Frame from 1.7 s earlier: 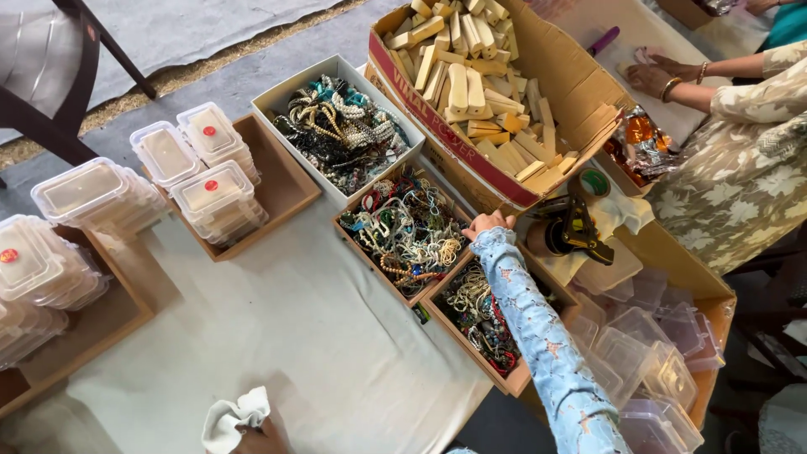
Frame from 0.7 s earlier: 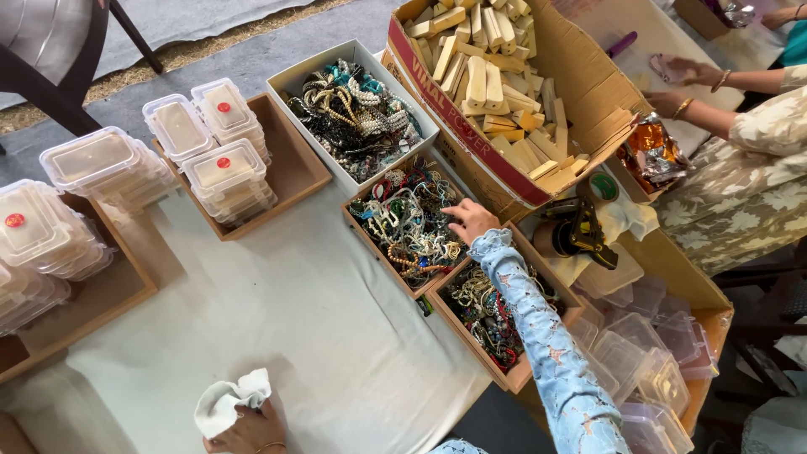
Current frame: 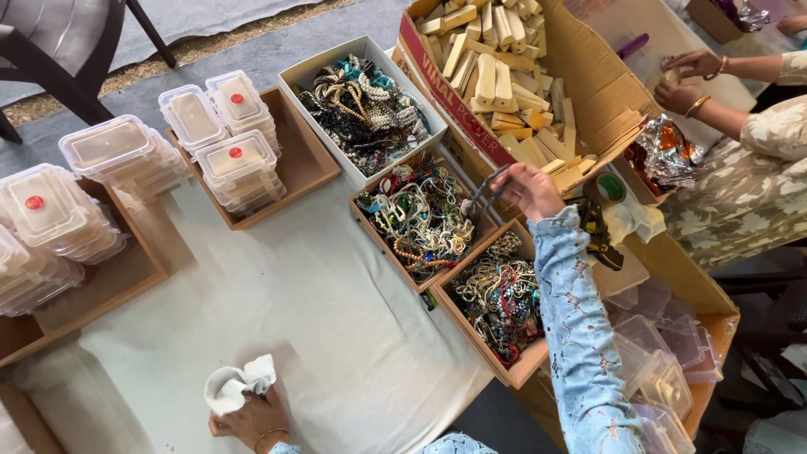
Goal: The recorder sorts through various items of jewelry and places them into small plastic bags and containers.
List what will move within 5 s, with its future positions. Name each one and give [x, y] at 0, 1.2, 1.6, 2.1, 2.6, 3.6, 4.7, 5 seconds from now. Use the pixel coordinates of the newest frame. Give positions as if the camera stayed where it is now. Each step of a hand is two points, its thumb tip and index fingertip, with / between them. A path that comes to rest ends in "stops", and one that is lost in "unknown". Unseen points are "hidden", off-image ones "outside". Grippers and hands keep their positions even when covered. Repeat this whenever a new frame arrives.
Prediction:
white wiping cloth: [238, 383] [234, 384] [237, 391] [234, 390] [233, 382] [232, 380] outside [281, 426]
pale pink bead necklace: hidden hidden hidden hidden [482, 189] [513, 190] [317, 390] [323, 376]
left hand: [264, 384]/[250, 398] [264, 387]/[244, 402] [263, 387]/[250, 399] [265, 389]/[247, 401] [263, 385]/[246, 403] [262, 381]/[242, 398] outside [310, 438]/[289, 438]
right hand: [513, 172]/[508, 175] [474, 218]/[478, 219] [473, 220]/[473, 212] [463, 211]/[459, 199] [502, 177]/[504, 173] [555, 166]/[547, 156] [342, 340]/[328, 316] [334, 392]/[340, 387]

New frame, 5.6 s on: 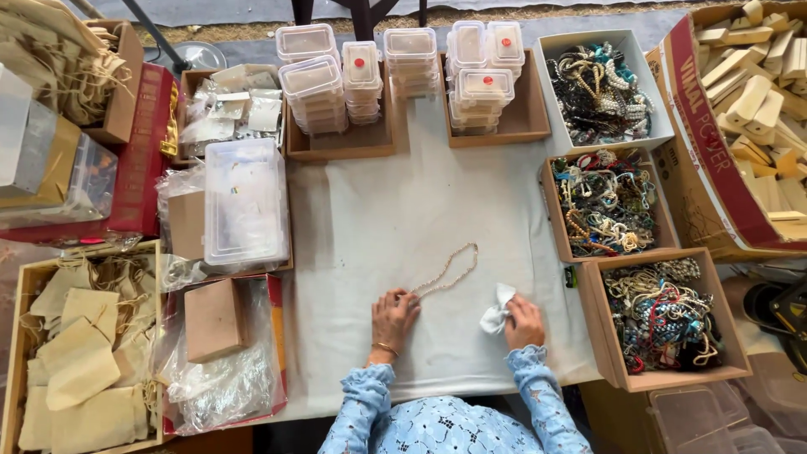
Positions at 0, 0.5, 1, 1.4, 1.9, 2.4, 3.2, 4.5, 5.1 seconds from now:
white wiping cloth: [498, 310] hidden hidden hidden hidden hidden hidden [430, 261] [493, 284]
pale pink bead necklace: [448, 271] [444, 271] [441, 268] [438, 269] [445, 267] [446, 267] [454, 268] [464, 264] [451, 267]
left hand: [416, 309]/[414, 294] [403, 292]/[397, 284] [403, 289]/[395, 284] [403, 286]/[395, 283] [403, 280]/[398, 274] [405, 278]/[399, 275] [414, 283]/[407, 279] stops
right hand: [508, 314]/[508, 302] [508, 284]/[497, 258] [490, 261]/[493, 241] [477, 260]/[480, 251] [488, 256]/[488, 251] [491, 258]/[490, 250] [497, 258]/[496, 250] [440, 275]/[441, 270] [498, 292]/[501, 281]

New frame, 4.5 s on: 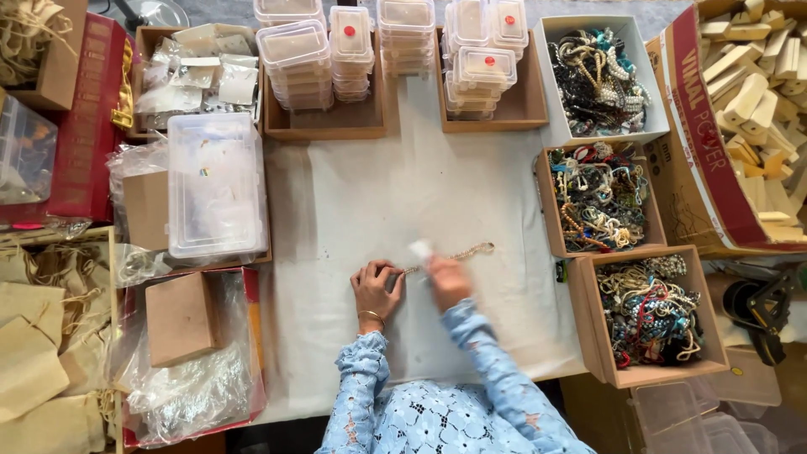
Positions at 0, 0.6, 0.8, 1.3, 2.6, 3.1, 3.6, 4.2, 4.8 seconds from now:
white wiping cloth: [422, 251] [487, 277] [487, 286] [409, 268] [428, 262] [406, 278] [492, 246] [427, 265] [483, 257]
pale pink bead necklace: [459, 256] [446, 259] [447, 259] [452, 255] [456, 253] [449, 254] [446, 258] [454, 256] [439, 254]
left hand: [402, 276]/[398, 274] [402, 275]/[398, 272] [401, 275]/[398, 272] [398, 274]/[394, 269] [400, 275]/[395, 273] [399, 275]/[394, 272] [403, 275]/[396, 274] [402, 257]/[402, 250] [418, 274]/[409, 261]
right hand: [432, 266]/[434, 261] [491, 285]/[495, 273] [479, 297]/[491, 289] [409, 281]/[409, 265] [427, 274]/[429, 262] [413, 281]/[415, 271] [487, 251]/[496, 242] [416, 265]/[421, 259] [475, 250]/[487, 234]

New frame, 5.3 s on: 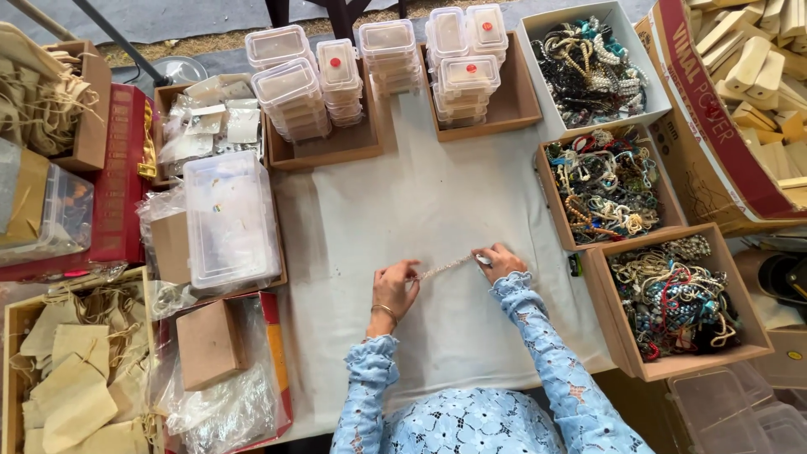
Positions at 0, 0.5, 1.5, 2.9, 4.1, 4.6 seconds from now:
white wiping cloth: [483, 260] [455, 275] [463, 253] [417, 274] [487, 249] [493, 248]
right hand: [475, 258]/[475, 252] [446, 270]/[454, 269] [450, 258]/[462, 244] [425, 286]/[416, 272] [485, 256]/[485, 239] [496, 254]/[489, 237]

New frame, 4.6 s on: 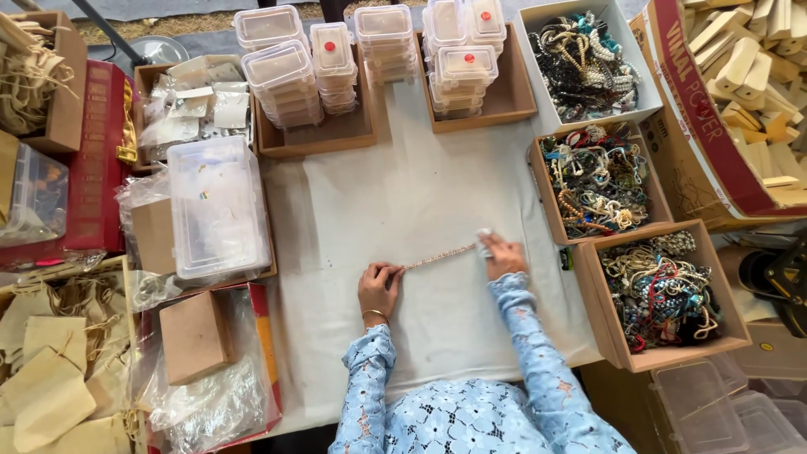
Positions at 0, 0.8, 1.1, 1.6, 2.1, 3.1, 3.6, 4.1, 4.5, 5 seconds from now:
white wiping cloth: [484, 243] [486, 253] [495, 245] [412, 274] [478, 242] [486, 249] [497, 246] [422, 262] [461, 252] [486, 248]
pale pink bead necklace: [440, 256] [444, 260] [449, 261] [457, 254] [440, 261] [443, 260] [448, 261] [460, 255] [433, 267] [444, 263]
right hand: [487, 250]/[480, 233] [487, 255]/[484, 237] [496, 254]/[491, 243] [417, 284]/[408, 263] [484, 245]/[481, 232] [486, 254]/[483, 238] [498, 255]/[491, 241] [435, 280]/[421, 265] [467, 266]/[459, 244] [492, 263]/[481, 242]

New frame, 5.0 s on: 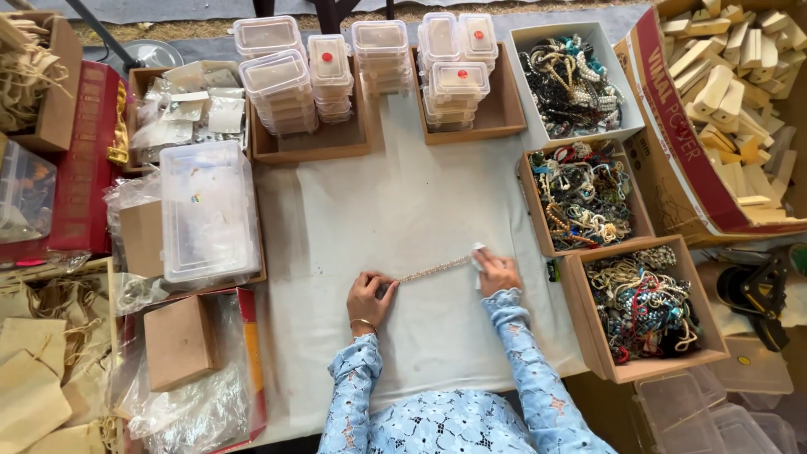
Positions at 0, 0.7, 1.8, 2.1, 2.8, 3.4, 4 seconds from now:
white wiping cloth: [478, 257] [485, 258] [552, 279] stops
left hand: [395, 284]/[388, 284] [394, 284]/[388, 284] [399, 282]/[391, 283] [391, 279]/[388, 273] [403, 283]/[403, 280] stops

